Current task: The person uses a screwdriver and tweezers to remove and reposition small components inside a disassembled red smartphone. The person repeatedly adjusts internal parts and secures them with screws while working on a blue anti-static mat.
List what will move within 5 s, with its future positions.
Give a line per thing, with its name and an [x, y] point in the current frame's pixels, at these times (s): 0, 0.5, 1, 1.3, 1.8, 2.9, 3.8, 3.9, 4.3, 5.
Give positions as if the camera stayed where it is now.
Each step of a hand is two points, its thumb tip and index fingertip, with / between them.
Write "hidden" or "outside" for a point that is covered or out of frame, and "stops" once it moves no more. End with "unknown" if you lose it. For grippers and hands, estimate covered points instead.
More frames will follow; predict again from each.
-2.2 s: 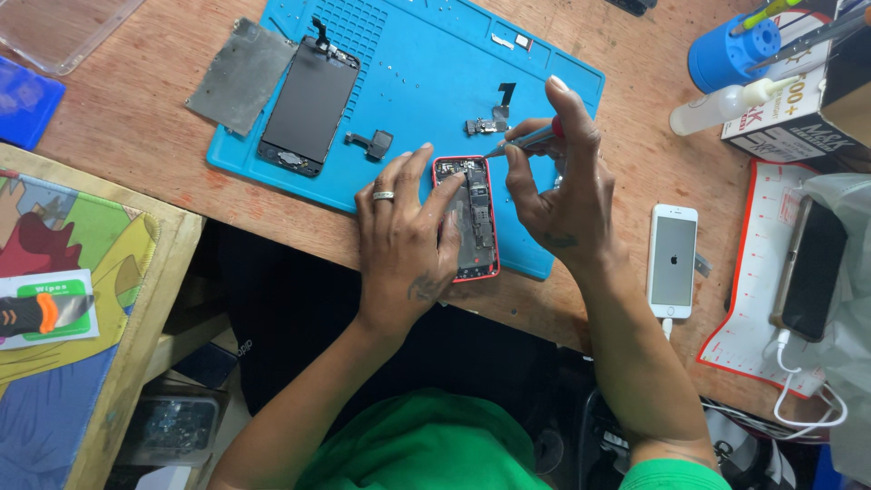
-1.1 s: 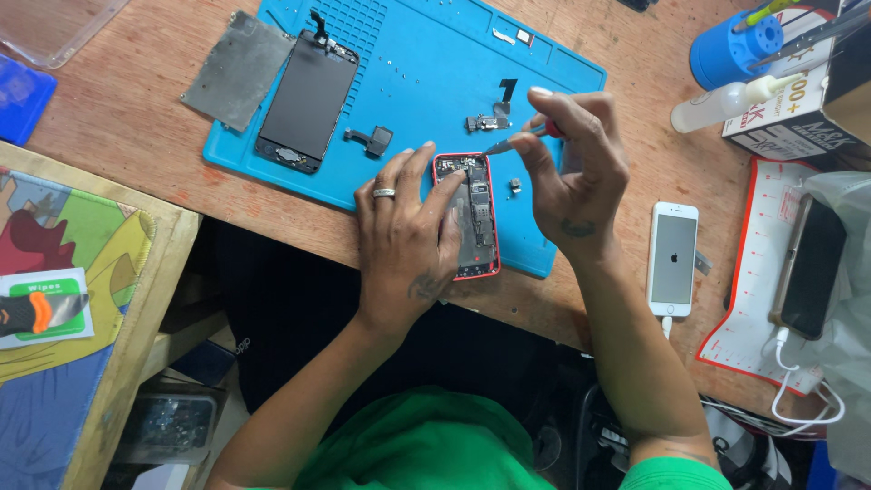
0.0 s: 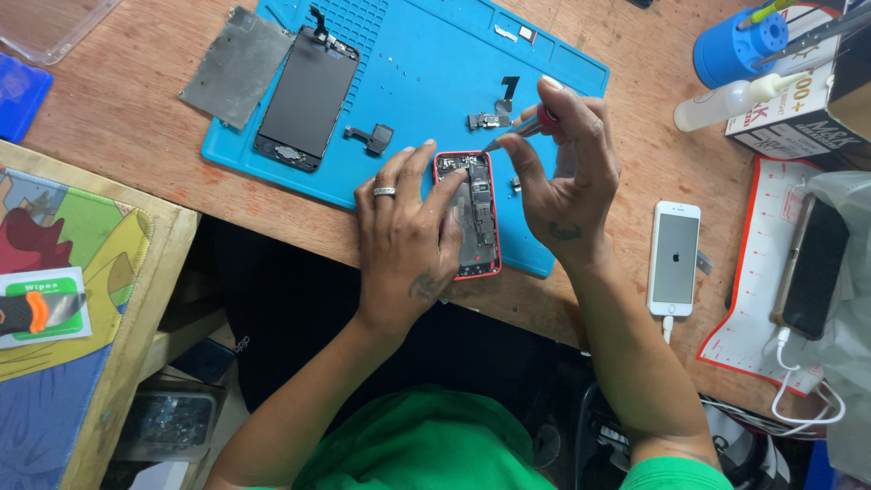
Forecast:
right hand: [501, 142]/[547, 78] [512, 140]/[558, 79] [508, 139]/[566, 83] [511, 142]/[570, 85] [508, 141]/[566, 82] [509, 141]/[566, 83] [499, 145]/[533, 90] [502, 146]/[534, 95] [508, 136]/[527, 91] [503, 142]/[528, 98]

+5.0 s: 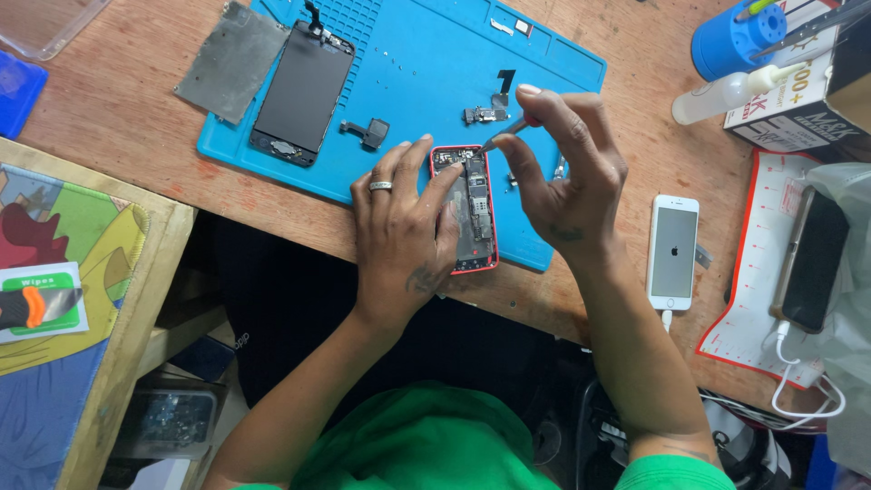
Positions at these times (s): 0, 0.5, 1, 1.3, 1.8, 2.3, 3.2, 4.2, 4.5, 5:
red-capped silver screwdriver: [514, 129] [519, 126] [605, 115] [606, 119] [603, 131] stops
small metal camera module: [512, 180] [512, 180] [512, 180] [512, 180] [513, 176] [513, 164] [480, 153] stops
right hand: [500, 137]/[525, 92] [507, 135]/[543, 84] [595, 120]/[620, 64] [599, 125]/[618, 90] [523, 177]/[514, 162] [519, 165]/[515, 155] [496, 153]/[491, 147] [494, 154]/[491, 141] stops

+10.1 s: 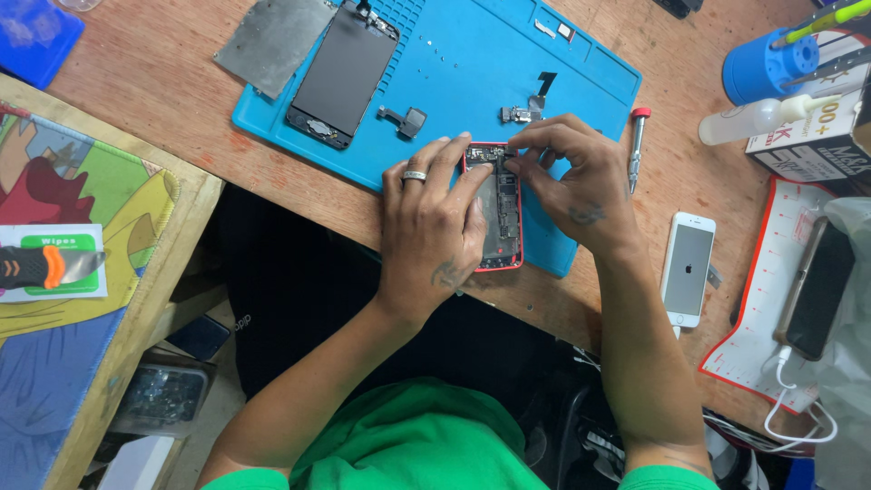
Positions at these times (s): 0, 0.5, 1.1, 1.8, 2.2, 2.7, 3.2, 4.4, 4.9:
left hand: [477, 201]/[482, 171] [476, 202]/[482, 170] [478, 201]/[485, 171] [481, 202]/[486, 171] [480, 202]/[488, 172] [479, 200]/[486, 167] [478, 199]/[483, 170] [461, 192]/[456, 144] [464, 194]/[463, 160]
right hand: [510, 165]/[512, 146] [516, 153]/[515, 140] [518, 151]/[514, 141] [524, 153]/[514, 144] [533, 172]/[506, 150] [531, 166]/[510, 145] [515, 145]/[515, 139] [521, 164]/[511, 149] [521, 165]/[515, 151]

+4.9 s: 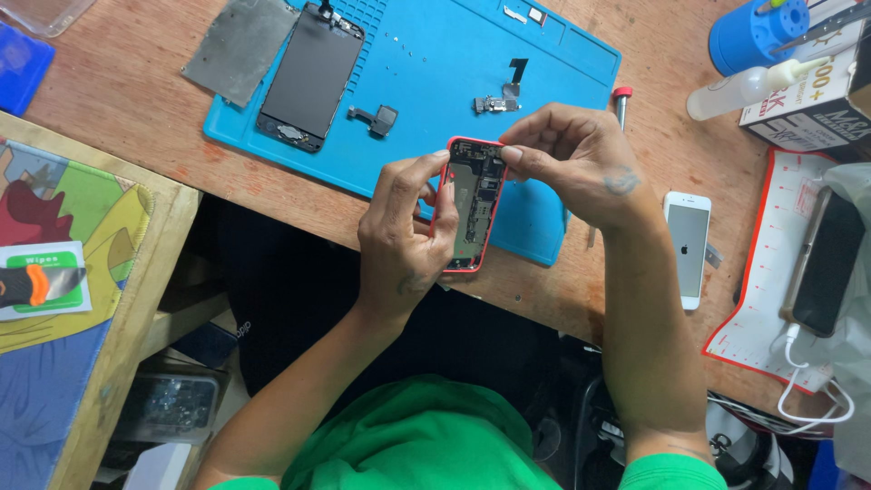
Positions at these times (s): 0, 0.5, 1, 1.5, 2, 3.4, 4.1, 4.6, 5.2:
opened red smartphone body: [470, 204] [478, 209] [477, 223] [480, 225] [474, 222] [470, 225] [464, 230] [459, 238] [446, 243]
left hand: [452, 189]/[447, 155] [463, 199]/[456, 164] [486, 215]/[471, 166] [480, 211]/[468, 167] [468, 201]/[458, 157] [459, 200]/[456, 157] [455, 202]/[449, 149] [446, 200]/[439, 160] [464, 198]/[458, 179]
right hand: [508, 155]/[503, 142] [518, 161]/[516, 147] [513, 166]/[508, 153] [518, 169]/[514, 156] [517, 168]/[511, 154] [506, 180]/[510, 163] [500, 183]/[500, 165] [490, 187]/[492, 166] [471, 197]/[475, 177]

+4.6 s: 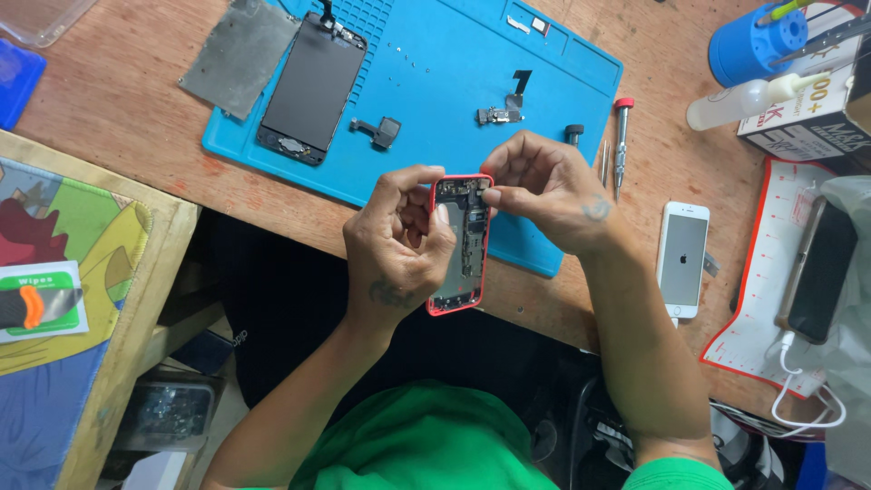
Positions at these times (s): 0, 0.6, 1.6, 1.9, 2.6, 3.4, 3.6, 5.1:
opened red smartphone body: [459, 245] [445, 250] [447, 254] [450, 254] [453, 259] [454, 261] [454, 262] [459, 255]
left hand: [446, 207]/[439, 167] [464, 205]/[458, 186] [466, 209]/[457, 192] [469, 211]/[462, 189] [471, 219]/[463, 197] [474, 229]/[468, 203] [473, 228]/[466, 204] [469, 220]/[465, 203]
right hand: [489, 193]/[491, 172] [471, 204]/[474, 183] [469, 207]/[470, 186] [478, 210]/[479, 186] [488, 204]/[490, 194] [489, 208]/[496, 200] [489, 210]/[497, 199] [494, 208]/[499, 191]

